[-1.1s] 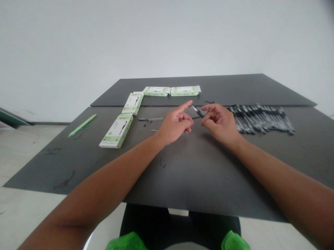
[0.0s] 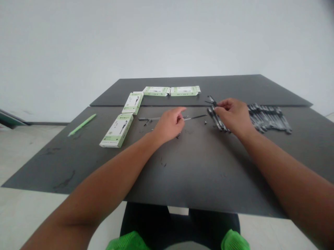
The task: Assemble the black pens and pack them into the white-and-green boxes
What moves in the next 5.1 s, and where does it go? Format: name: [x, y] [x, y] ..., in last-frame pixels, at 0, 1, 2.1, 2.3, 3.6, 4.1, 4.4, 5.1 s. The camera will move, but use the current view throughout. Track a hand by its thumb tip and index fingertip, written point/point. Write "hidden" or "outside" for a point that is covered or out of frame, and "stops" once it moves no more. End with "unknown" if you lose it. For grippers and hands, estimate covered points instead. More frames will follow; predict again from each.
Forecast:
clear pen barrel with black grip: [152, 119] [152, 119] [166, 118] [167, 118] [170, 112] [170, 120] [172, 121] [182, 116]
thin pen ink refill: hidden hidden [167, 127] [167, 127] [167, 127] [175, 126] [179, 125] [192, 122]
left hand: [182, 120]/[187, 110] [172, 115]/[176, 111] [164, 120]/[167, 120] [166, 119]/[167, 120] [169, 116]/[171, 115] [170, 129]/[170, 125] [170, 127]/[172, 126] [190, 119]/[187, 122]
right hand: [216, 110]/[216, 109] [229, 113]/[231, 114] [204, 123]/[203, 124] [208, 119]/[204, 119] [209, 117]/[204, 118] [208, 117]/[202, 117] [208, 118]/[202, 118] [202, 108]/[204, 115]

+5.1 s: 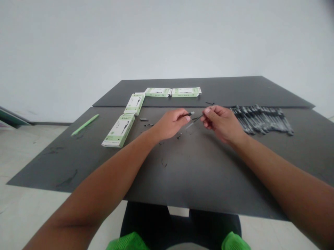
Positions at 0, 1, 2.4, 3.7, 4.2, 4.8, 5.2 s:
thin pen ink refill: [193, 123] [202, 112] [199, 117] hidden hidden hidden hidden
small silver pen tip: [207, 124] [207, 124] hidden hidden [203, 123] [201, 117] [200, 117]
right hand: [203, 108]/[205, 115] [214, 100]/[214, 107] [198, 116]/[200, 116] [207, 120]/[205, 123] [203, 122]/[202, 125] [201, 118]/[201, 120] [198, 118]/[200, 117]

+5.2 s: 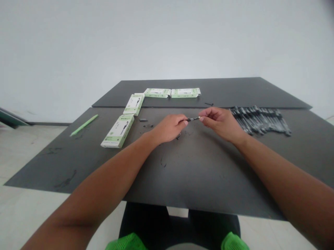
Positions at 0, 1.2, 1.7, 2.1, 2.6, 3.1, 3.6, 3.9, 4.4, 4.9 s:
right hand: [197, 118]/[199, 117] [195, 123]/[196, 123] [195, 122]/[198, 126] [195, 125]/[196, 123] [195, 124]/[197, 124] [195, 123]/[198, 127] [195, 126]/[197, 124] stops

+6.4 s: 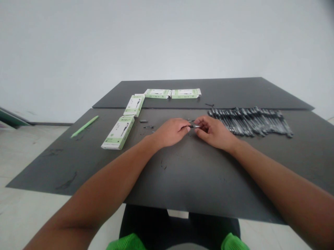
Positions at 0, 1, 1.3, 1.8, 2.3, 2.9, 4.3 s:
clear pen barrel with black grip: [188, 126] [188, 126] [188, 126] [187, 125] [187, 125] [171, 115] [186, 123]
small silver pen tip: [197, 126] [197, 126] [197, 126] [197, 125] [189, 119] [181, 111] [197, 119]
left hand: [190, 128]/[190, 132] [190, 128]/[190, 131] [190, 128]/[191, 131] [189, 128]/[189, 132] [189, 127]/[191, 129] [174, 121]/[176, 118] [192, 127]/[190, 126]
right hand: [194, 131]/[195, 126] [195, 129]/[196, 128] [194, 126]/[199, 133] [195, 129]/[196, 127] [196, 124]/[197, 127] [205, 116]/[201, 117] [192, 128]/[193, 129]

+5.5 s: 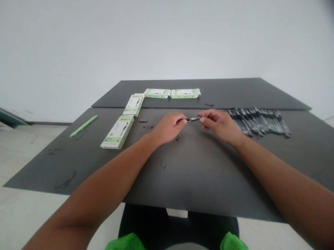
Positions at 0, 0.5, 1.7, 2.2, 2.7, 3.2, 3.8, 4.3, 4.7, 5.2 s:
clear pen barrel with black grip: [185, 119] [186, 121] [188, 122] [191, 122] [194, 121] [196, 120] [221, 103] [213, 110] hidden hidden
clear pen cap with black clip: [198, 118] [197, 120] [199, 120] [203, 117] [203, 115] [205, 113] [220, 99] hidden hidden hidden
left hand: [186, 120]/[187, 125] [187, 122]/[189, 125] [189, 124]/[190, 126] [191, 123]/[191, 127] [196, 122]/[194, 129] [196, 122]/[195, 129] [182, 117]/[184, 115] [183, 119]/[185, 116] [183, 119]/[185, 117] [178, 116]/[180, 114]
right hand: [198, 120]/[198, 117] [197, 121]/[195, 119] [196, 122]/[197, 119] [197, 121]/[197, 116] [203, 117]/[201, 113] [201, 115]/[201, 116] [214, 106]/[220, 103] [210, 115]/[212, 116] [211, 117]/[211, 118] [213, 118]/[213, 119]

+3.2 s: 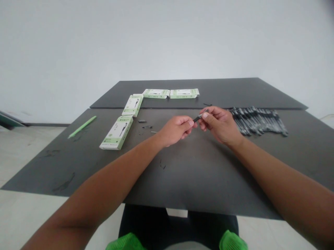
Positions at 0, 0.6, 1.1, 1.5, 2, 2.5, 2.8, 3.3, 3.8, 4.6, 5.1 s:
clear pen barrel with black grip: [195, 120] [220, 103] [212, 110] hidden hidden hidden hidden hidden hidden hidden hidden
clear pen cap with black clip: [204, 113] [219, 99] hidden hidden hidden hidden hidden hidden hidden hidden hidden
clear pen cap with black clip: [142, 122] [142, 122] [142, 122] [142, 122] [142, 122] [142, 122] hidden hidden hidden [164, 124] [168, 123]
left hand: [195, 122]/[195, 129] [182, 117]/[183, 115] [183, 119]/[184, 116] [182, 119]/[184, 117] [177, 116]/[179, 114] [172, 117]/[176, 113] [162, 109]/[166, 105] [158, 109]/[163, 106] [148, 113]/[153, 111] [162, 125]/[164, 125] [151, 112]/[156, 107]
right hand: [200, 115]/[200, 116] [213, 106]/[218, 102] [209, 114]/[211, 116] [210, 117]/[210, 118] [212, 118]/[212, 119] [211, 115]/[213, 116] [210, 115]/[212, 114] [210, 116]/[211, 116] stops

